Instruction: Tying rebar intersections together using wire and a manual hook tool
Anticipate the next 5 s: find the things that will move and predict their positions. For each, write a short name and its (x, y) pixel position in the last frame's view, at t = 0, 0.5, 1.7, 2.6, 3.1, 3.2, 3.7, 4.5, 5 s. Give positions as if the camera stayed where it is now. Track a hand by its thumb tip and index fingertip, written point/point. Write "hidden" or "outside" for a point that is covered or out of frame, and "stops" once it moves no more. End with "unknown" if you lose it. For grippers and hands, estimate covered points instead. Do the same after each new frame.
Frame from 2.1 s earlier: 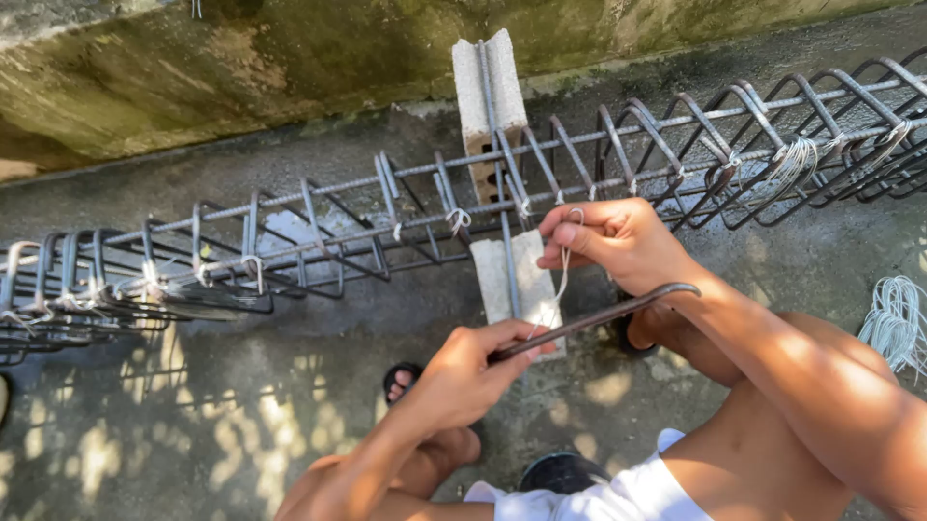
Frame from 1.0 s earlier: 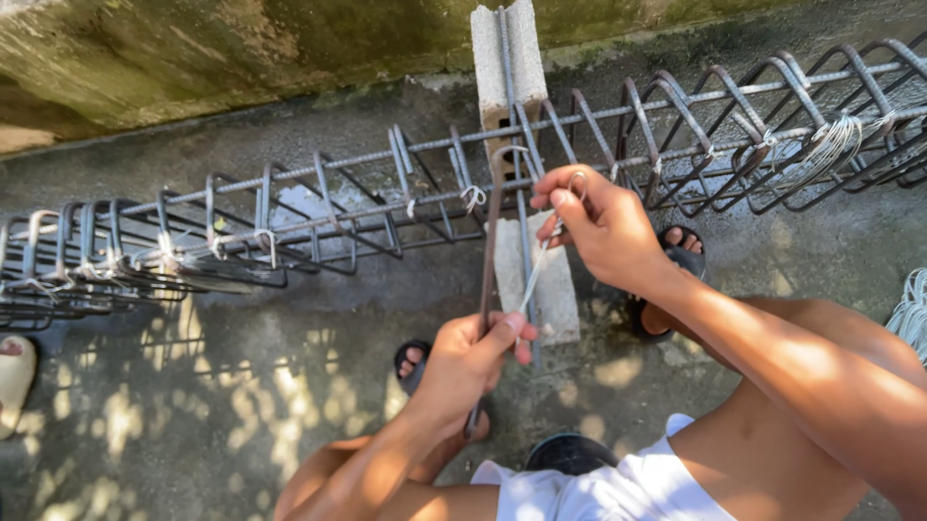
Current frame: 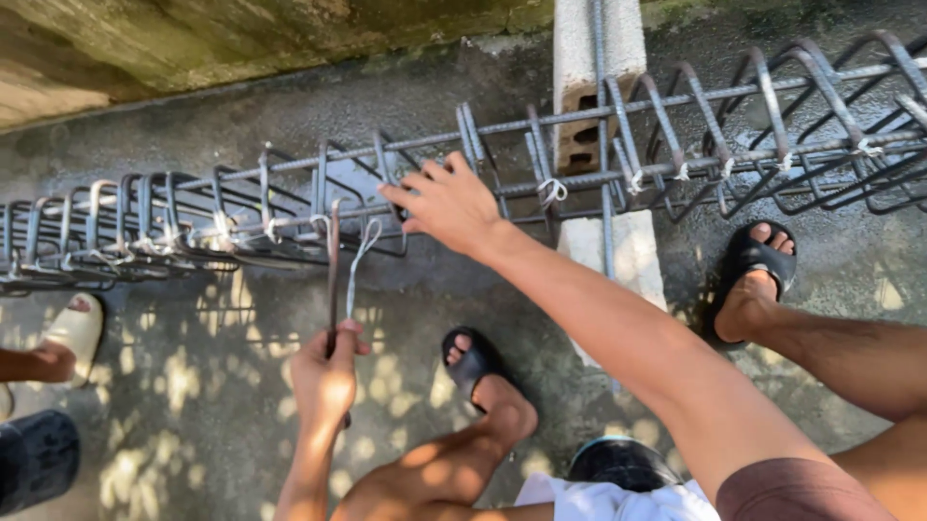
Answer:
metal rebar tying hook with loop handle: (333, 301) (352, 280) (370, 269) (372, 244) (370, 301) (364, 318) (345, 319) (360, 319) (360, 306)
folded piece of silver tie wire: (353, 272) (360, 262) (380, 256) (392, 230) (407, 244) (401, 249) (389, 240) (381, 225) (375, 209)
left hand: (351, 329)/(367, 343) (367, 304)/(376, 307) (382, 293)/(394, 301) (383, 270)/(397, 283) (371, 328)/(369, 314) (365, 361)/(357, 327) (332, 370)/(316, 314) (354, 401)/(345, 331) (380, 410)/(335, 328)
right hand: (407, 228)/(386, 190) (389, 238)/(374, 189) (399, 227)/(399, 196) (422, 221)/(415, 246) (407, 205)/(395, 220) (405, 204)/(391, 225) (390, 230)/(373, 227) (393, 231)/(376, 225) (385, 240)/(371, 226)

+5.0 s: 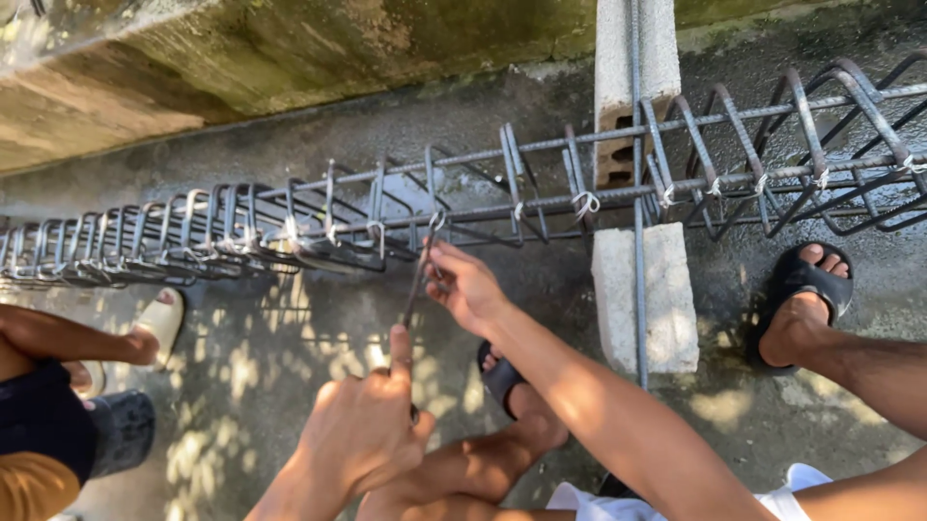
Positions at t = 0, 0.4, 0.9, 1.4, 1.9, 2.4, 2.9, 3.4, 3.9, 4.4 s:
metal rebar tying hook with loop handle: (408, 313) (411, 321) (410, 321) (411, 313) (395, 298) (379, 320) (400, 329) (420, 332) (415, 337) (427, 340)
folded piece of silver tie wire: (436, 227) (442, 232) (431, 255) (433, 247) stops
left hand: (415, 411)/(385, 330) (413, 418)/(389, 329) (402, 410)/(387, 332) (400, 412)/(391, 324) (384, 375)/(372, 310) (366, 370)/(350, 358) (395, 382)/(372, 363) (426, 411)/(410, 393) (421, 396)/(407, 350) (428, 388)/(426, 343)
right hand: (437, 255)/(426, 242) (441, 259)/(432, 255) (443, 252)/(440, 198) (445, 243)/(450, 212) (440, 250)/(448, 211) (473, 256)/(447, 210) (476, 249)/(454, 215) (457, 250)/(455, 210) (456, 246)/(449, 206) (459, 237)/(449, 205)

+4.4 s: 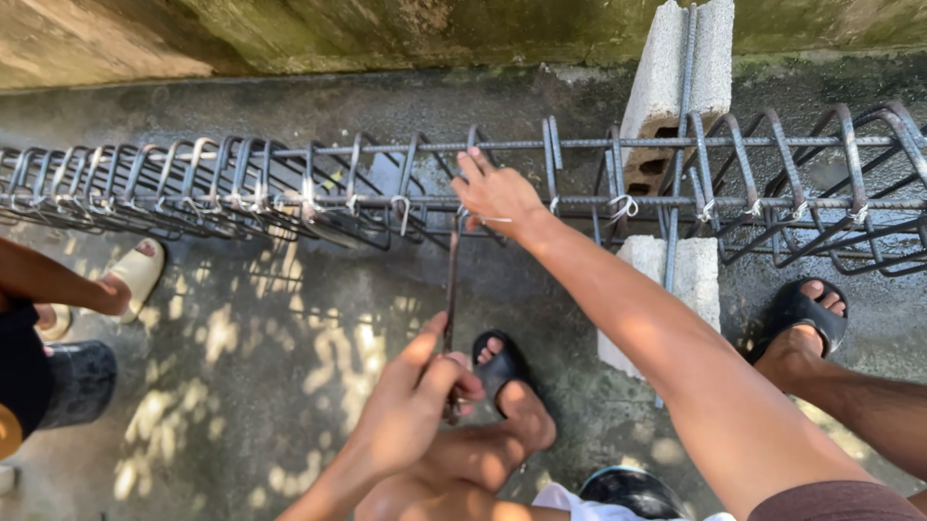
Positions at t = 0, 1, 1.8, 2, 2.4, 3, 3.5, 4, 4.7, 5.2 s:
metal rebar tying hook with loop handle: (449, 316) (488, 319) (460, 339) (462, 329) (471, 312) (482, 282) (458, 315) (460, 304) (453, 292) (442, 275)
folded piece of silver tie wire: (475, 219) (483, 217) (484, 226) (484, 226) (484, 226) (485, 222) (480, 217) (474, 201) (450, 215) (447, 222)
left hand: (450, 365)/(444, 319) (510, 430)/(513, 382) (466, 399)/(463, 387) (470, 388)/(464, 379) (478, 366)/(477, 349) (494, 342)/(477, 338) (457, 382)/(452, 377) (491, 382)/(471, 385) (401, 338)/(426, 348) (418, 387)/(404, 298)
right hand: (473, 216)/(467, 181) (456, 225)/(475, 185) (478, 208)/(473, 182) (479, 209)/(474, 181) (479, 206)/(473, 181) (480, 203)/(474, 178) (481, 188)/(474, 175) (480, 193)/(471, 174) (480, 200)/(470, 174) (481, 206)/(467, 173)

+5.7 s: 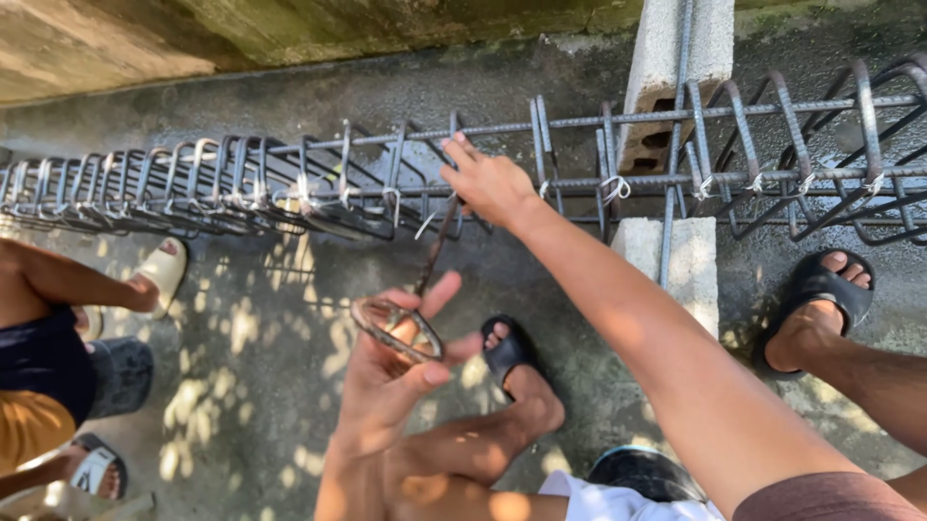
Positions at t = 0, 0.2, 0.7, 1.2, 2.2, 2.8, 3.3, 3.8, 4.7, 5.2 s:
metal rebar tying hook with loop handle: (422, 287) (435, 288) (445, 301) (439, 303) (374, 290) (352, 297) (371, 302) (444, 311) (488, 310) (495, 305)
folded piece of silver tie wire: (432, 217) (432, 220) (434, 213) (434, 214) (432, 217) (444, 224) (447, 221) (458, 229) (475, 226) (482, 227)
left hand: (443, 382)/(413, 304) (469, 398)/(429, 322) (455, 411)/(421, 382) (446, 399)/(431, 369) (354, 323)/(340, 292) (255, 331)/(314, 330) (276, 345)/(332, 330) (427, 356)/(465, 383) (468, 352)/(513, 346) (527, 375)/(520, 340)
right hand: (471, 203)/(456, 170) (468, 201)/(455, 171) (467, 202)/(455, 170) (466, 206)/(456, 175) (468, 205)/(455, 173) (467, 206)/(454, 176) (466, 204)/(452, 173) (466, 209)/(453, 173) (476, 210)/(455, 177) (476, 223)/(445, 172)

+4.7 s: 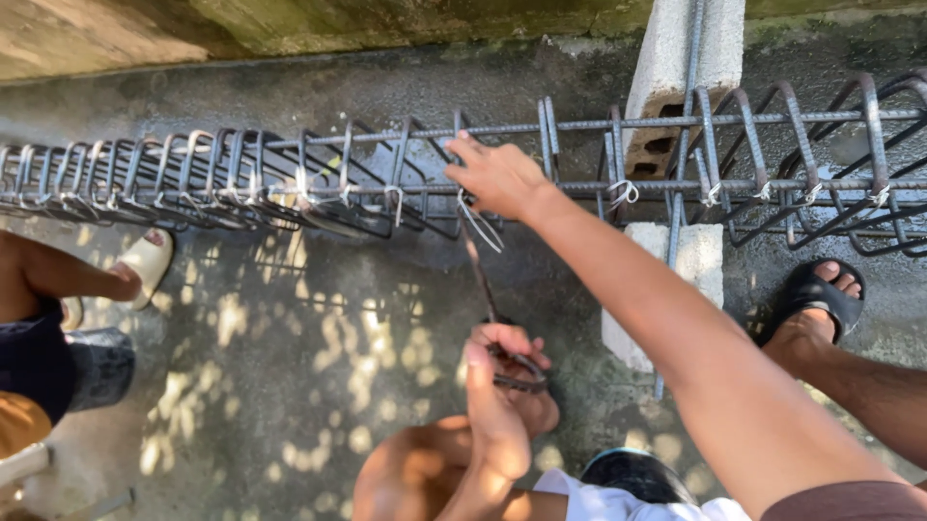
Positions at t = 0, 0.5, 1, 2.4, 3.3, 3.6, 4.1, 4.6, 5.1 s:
metal rebar tying hook with loop handle: (491, 308) (496, 302) (493, 308) (499, 305) (512, 305) (501, 297) (504, 293) (490, 289) (499, 285)
folded piece of silver tie wire: (477, 220) (484, 222) (478, 216) (462, 203) (456, 202) (464, 187) stops
left hand: (470, 351)/(516, 346) (527, 375)/(521, 339) (512, 361)/(497, 330) (523, 347)/(521, 339) (544, 355)/(556, 330) (518, 328)/(531, 325) (513, 322)/(529, 310) (516, 330)/(509, 302) (526, 334)/(502, 295)
right hand: (478, 203)/(458, 169) (477, 217)/(447, 163) (472, 229)/(449, 163) (477, 209)/(458, 165) (467, 197)/(455, 166) (480, 194)/(442, 152) (488, 227)/(487, 247) (513, 202)/(506, 213) (479, 221)/(467, 235)

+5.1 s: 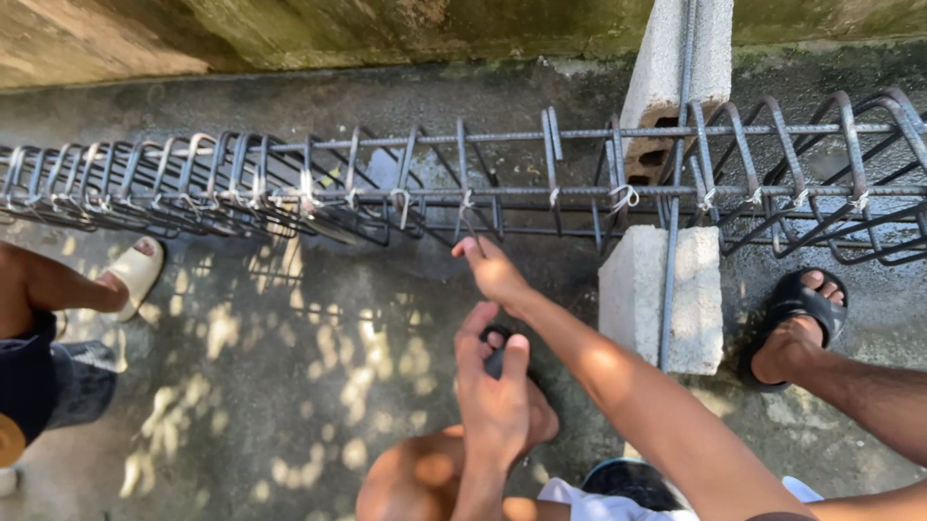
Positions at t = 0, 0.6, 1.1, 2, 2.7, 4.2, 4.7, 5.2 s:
metal rebar tying hook with loop handle: (490, 304) (484, 314) (479, 309) (491, 332) (483, 326) (491, 324) (481, 319) (474, 322)
folded piece of silver tie wire: (466, 207) (468, 214) (467, 206) (472, 212) (452, 223) (452, 217) (459, 220) (462, 222)
left hand: (517, 349)/(493, 311) (523, 357)/(520, 332) (510, 356)/(513, 334) (514, 378)/(497, 376) (507, 381)/(512, 378) (494, 396)/(520, 339) (464, 384)/(499, 332) (453, 387)/(489, 328)
right hand: (470, 244)/(457, 257) (470, 250)/(460, 242) (459, 237)/(444, 249) (463, 244)/(458, 263) (477, 216)/(459, 191) (477, 217)/(467, 192) (484, 210)/(473, 195) (483, 209)/(470, 193)

